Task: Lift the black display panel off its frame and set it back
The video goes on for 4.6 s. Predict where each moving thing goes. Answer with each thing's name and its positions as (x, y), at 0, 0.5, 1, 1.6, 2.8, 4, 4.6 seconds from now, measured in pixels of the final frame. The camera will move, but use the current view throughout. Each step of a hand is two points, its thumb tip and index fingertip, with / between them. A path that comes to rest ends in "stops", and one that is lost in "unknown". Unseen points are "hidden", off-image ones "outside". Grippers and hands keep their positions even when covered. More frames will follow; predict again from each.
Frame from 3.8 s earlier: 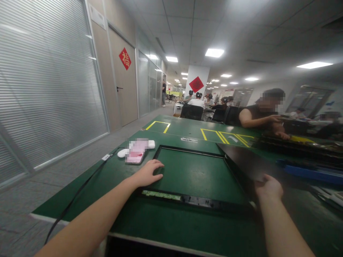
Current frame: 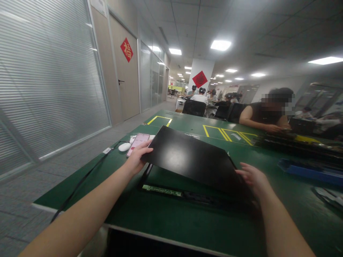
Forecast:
black display panel: (190, 159) (191, 161) (194, 163) (194, 164) (193, 165) (194, 168) (193, 169)
left hand: (154, 150)/(157, 140) (156, 152)/(158, 143) (160, 158)/(158, 149) (160, 159)/(158, 149) (161, 152)/(158, 150) (160, 159)/(159, 156) (160, 162)/(158, 161)
right hand: (241, 168)/(240, 164) (241, 169)/(240, 168) (242, 168)/(242, 169) (241, 172)/(239, 170) (241, 173)/(238, 172) stops

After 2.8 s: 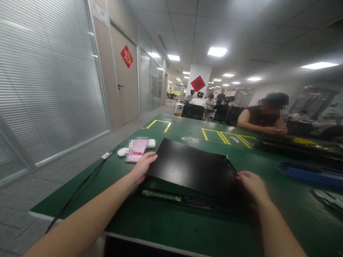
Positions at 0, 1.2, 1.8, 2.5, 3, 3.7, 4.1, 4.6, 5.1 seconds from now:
left hand: (160, 156)/(157, 154) (159, 164)/(157, 161) (159, 167)/(157, 165) (161, 157)/(161, 155) (160, 158)/(160, 150) (160, 160)/(160, 151) (161, 161)/(159, 153) (162, 163)/(161, 158) (159, 167)/(159, 164)

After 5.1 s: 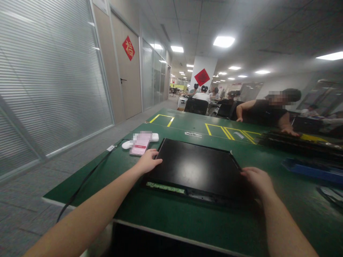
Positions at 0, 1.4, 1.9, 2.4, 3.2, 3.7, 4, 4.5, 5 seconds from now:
left hand: (163, 161)/(163, 157) (161, 179)/(169, 164) (156, 183)/(168, 164) (157, 182)/(170, 166) (157, 160)/(162, 157) (155, 161)/(161, 158) (155, 160)/(161, 156) (154, 160)/(163, 154) (157, 159)/(164, 149)
right hand: (246, 173)/(242, 171) (243, 170)/(238, 167) (239, 172)/(233, 167) unknown

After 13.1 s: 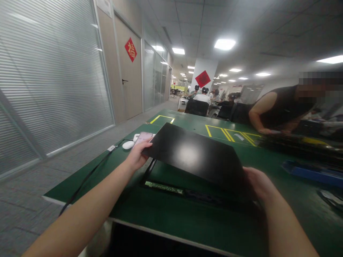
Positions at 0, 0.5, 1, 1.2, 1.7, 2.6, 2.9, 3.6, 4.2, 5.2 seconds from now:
black display panel: (194, 156) (192, 157) (193, 161) (194, 162) (196, 163) (196, 165) stops
left hand: (153, 145)/(157, 138) (155, 147)/(157, 140) (158, 154)/(158, 147) (158, 154)/(158, 147) (160, 156)/(159, 149) (164, 154)/(161, 151) (164, 155)/(163, 149) (162, 156)/(160, 150) stops
right hand: (241, 171)/(237, 170) (245, 168)/(242, 165) (246, 168)/(244, 168) (247, 168)/(245, 168) (246, 170)/(244, 170) (244, 172)/(241, 171) stops

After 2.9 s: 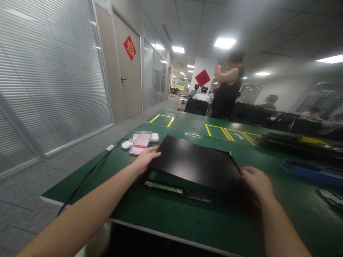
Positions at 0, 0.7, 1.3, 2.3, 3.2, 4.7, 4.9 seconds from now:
left hand: (164, 155)/(162, 148) (162, 156)/(160, 150) (161, 156)/(159, 150) (161, 156)/(159, 151) (161, 157)/(159, 150) (159, 161)/(158, 160) (160, 162)/(158, 160)

